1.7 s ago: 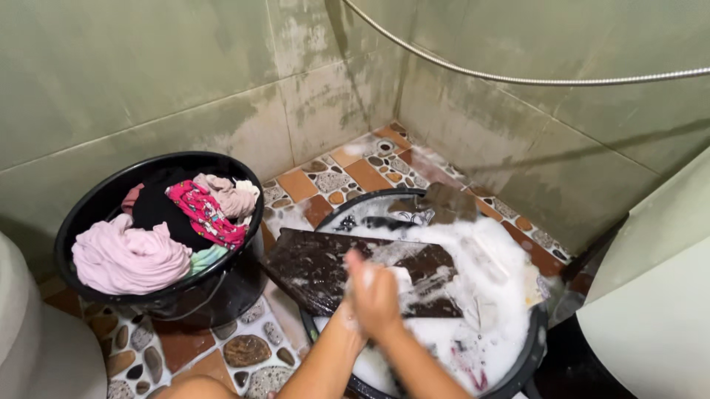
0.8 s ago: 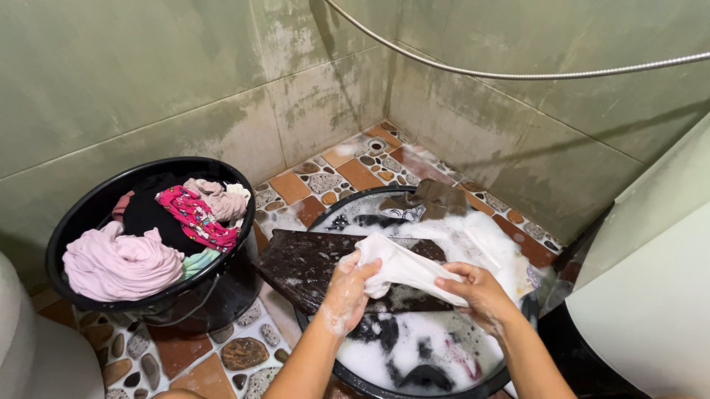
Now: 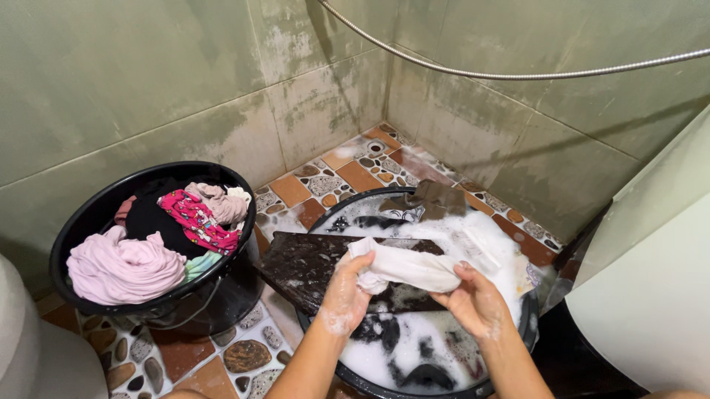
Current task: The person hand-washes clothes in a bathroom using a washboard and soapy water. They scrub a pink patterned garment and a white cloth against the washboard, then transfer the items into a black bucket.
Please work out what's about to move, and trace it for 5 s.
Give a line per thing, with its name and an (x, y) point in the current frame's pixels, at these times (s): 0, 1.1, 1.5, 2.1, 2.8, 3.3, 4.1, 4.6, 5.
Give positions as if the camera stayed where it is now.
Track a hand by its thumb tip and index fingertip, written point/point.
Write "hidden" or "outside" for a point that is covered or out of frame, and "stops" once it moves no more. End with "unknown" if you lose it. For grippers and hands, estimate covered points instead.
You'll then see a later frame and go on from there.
white sock: (406, 267) (402, 263) (403, 269) (407, 269) (424, 262) (427, 256) (396, 272) (395, 272) (406, 267)
white scrub brush: (479, 249) (479, 249) (479, 249) (473, 238) (387, 252) (384, 253) (411, 232) (404, 239) (441, 225)
left hand: (370, 256)/(376, 247) (376, 263)/(375, 264) (379, 266)/(364, 261) (388, 279)/(384, 279) (391, 291)/(376, 270) stops
right hand: (460, 270)/(452, 264) (438, 240)/(444, 233) (440, 257)/(439, 256) (470, 258)/(486, 260) (396, 275)/(409, 252) (396, 284)/(401, 262) (414, 263)/(420, 240) (419, 269)/(411, 240) (449, 252)/(450, 228)

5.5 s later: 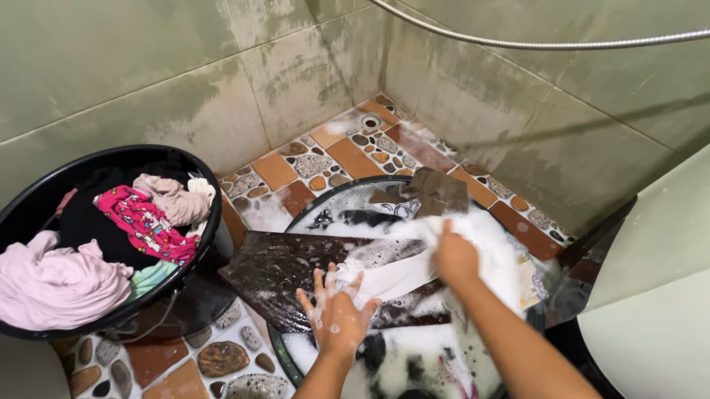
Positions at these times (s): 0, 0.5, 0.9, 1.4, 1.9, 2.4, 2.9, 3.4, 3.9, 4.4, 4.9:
white sock: (394, 278) (388, 284) (391, 281) (392, 281) (390, 278) (390, 282) (389, 281) (371, 279) (395, 269) (401, 275) (367, 283)
white scrub brush: (434, 234) (419, 241) (438, 255) (438, 257) (383, 295) (393, 295) (412, 277) (391, 258) (428, 242) (429, 253) (366, 276)
left hand: (379, 303)/(360, 276) (372, 311)/(359, 276) (366, 313)/(356, 282) (366, 313)/(354, 282) (365, 312)/(355, 281) (367, 316)/(355, 281) (368, 316)/(356, 282) (368, 315)/(355, 281) (375, 309)/(367, 268) (377, 294)/(383, 290) (341, 318)/(358, 306)
right hand: (427, 263)/(443, 228) (424, 267)/(434, 234) (437, 274)/(453, 245) (438, 275)/(454, 245) (399, 321)/(408, 280) (399, 325)/(413, 277) (408, 302)/(432, 257) (394, 282)/(409, 243) (421, 264)/(446, 235) (420, 276)/(444, 251) (376, 301)/(384, 263)

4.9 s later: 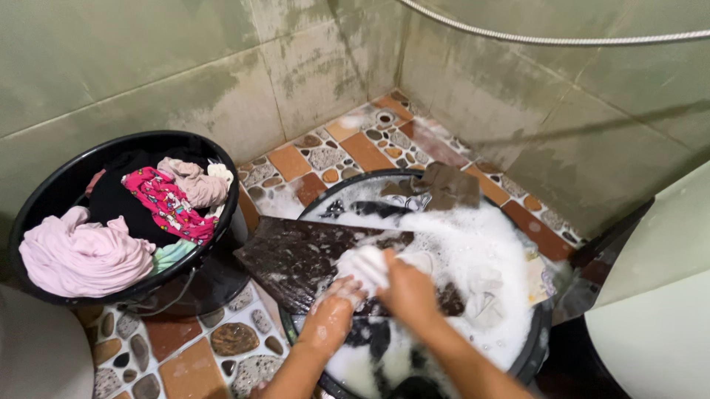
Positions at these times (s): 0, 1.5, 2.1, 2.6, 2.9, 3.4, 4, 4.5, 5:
white sock: (372, 275) (364, 286) (389, 270) (391, 270) (396, 269) (363, 269) (371, 311) (373, 314) (149, 205)
white scrub brush: (372, 266) (371, 274) (432, 251) (437, 243) (460, 230) (475, 240) stops
left hand: (346, 307)/(362, 297) (343, 304)/(353, 294) (343, 307)/(353, 296) (343, 305)/(353, 295) (348, 297)/(358, 291) (342, 249)/(358, 255) (379, 252)/(382, 277) (375, 266)/(369, 268) (158, 221)/(151, 201)
right hand: (380, 293)/(389, 257) (387, 295)/(383, 264) (438, 267)/(439, 234) (439, 264)/(446, 235) (452, 259)/(470, 222) (379, 279)/(378, 273) (374, 331)/(372, 327) (370, 339)/(385, 294) (243, 318)/(247, 266)

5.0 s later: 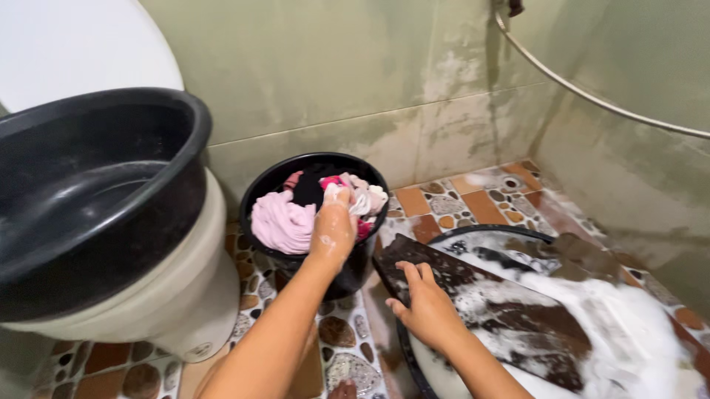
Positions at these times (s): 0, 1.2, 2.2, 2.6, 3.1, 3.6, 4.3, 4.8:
white sock: (348, 201) (335, 241) stops
white sock: hidden hidden (556, 335) (547, 323) (525, 299) (530, 351) (511, 349) (462, 331)
white scrub brush: (610, 327) (610, 327) (610, 327) (610, 327) (610, 327) (600, 319) (606, 334) (475, 308)
left hand: (350, 213)/(351, 198) (521, 320)/(503, 317) (573, 348)/(582, 324) (579, 315)/(574, 310) (501, 269)/(496, 269) (495, 343)/(508, 343) (481, 337)/(469, 328) (473, 337)/(459, 324)
right hand: (391, 305)/(401, 266) (613, 370)/(619, 345) (596, 331)/(589, 330) (570, 320)/(572, 304) (599, 332)/(589, 315) (611, 346)/(605, 335) (597, 358)/(632, 328) (486, 344)/(501, 313)

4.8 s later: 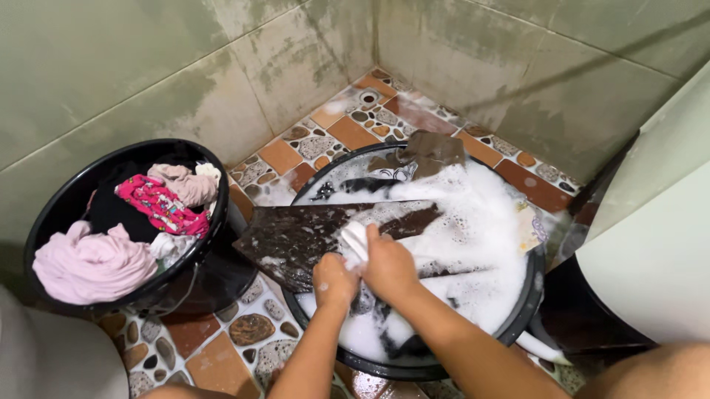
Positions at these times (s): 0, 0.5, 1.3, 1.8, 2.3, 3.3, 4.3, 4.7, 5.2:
white sock: (357, 264) (413, 240) (401, 250) (402, 253) (401, 253) (406, 251) (378, 252) (387, 249) (397, 245)
white scrub brush: (355, 241) (356, 249) (445, 222) (438, 222) (444, 224) (445, 221) (468, 231) stops
left hand: (360, 269)/(345, 263) (361, 265)/(351, 262) (363, 268)/(347, 267) (364, 268)/(349, 268) (363, 269)/(349, 269) (366, 269)/(351, 270) (369, 248)/(361, 253) (380, 248)/(374, 240) (373, 238)/(378, 226)
right hand: (373, 269)/(378, 234) (381, 269)/(386, 229) (454, 249)/(457, 211) (446, 243)/(449, 212) (448, 246)/(457, 214) (454, 243)/(462, 215) (397, 266)/(403, 260) (393, 249)/(388, 252) (402, 238)/(397, 233)

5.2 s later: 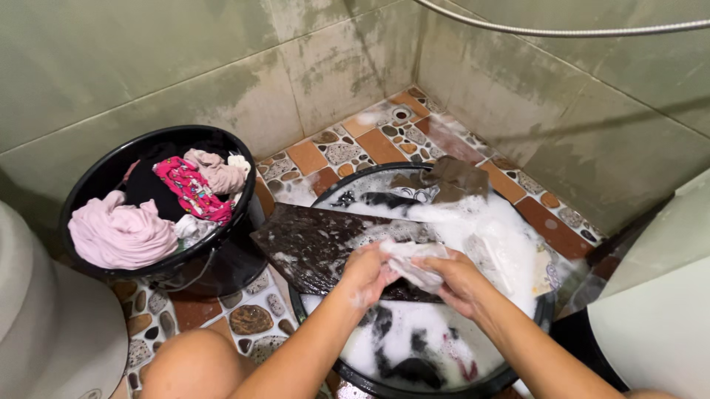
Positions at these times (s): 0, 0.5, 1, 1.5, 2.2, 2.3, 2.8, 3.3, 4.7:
white sock: (413, 264) (404, 263) (417, 258) (403, 266) (429, 260) (422, 266) (419, 251) (393, 253) (382, 268)
white scrub brush: (485, 262) (485, 262) (485, 262) (485, 262) hidden hidden hidden hidden (411, 244)
left hand: (390, 252)/(397, 242) (392, 262)/(385, 244) (404, 258)/(404, 246) (386, 260)/(385, 245) (411, 243)/(441, 245) (407, 242)/(434, 247) (370, 226)/(378, 235) (343, 229)/(346, 239) (375, 267)/(363, 260)
right hand: (419, 257)/(414, 252) (421, 260)/(414, 241) (423, 262)/(427, 255) (419, 257)/(412, 240) (440, 231)/(423, 237) (439, 237)/(425, 241) (472, 224)/(464, 234) (448, 252)/(451, 254) (405, 267)/(434, 228)

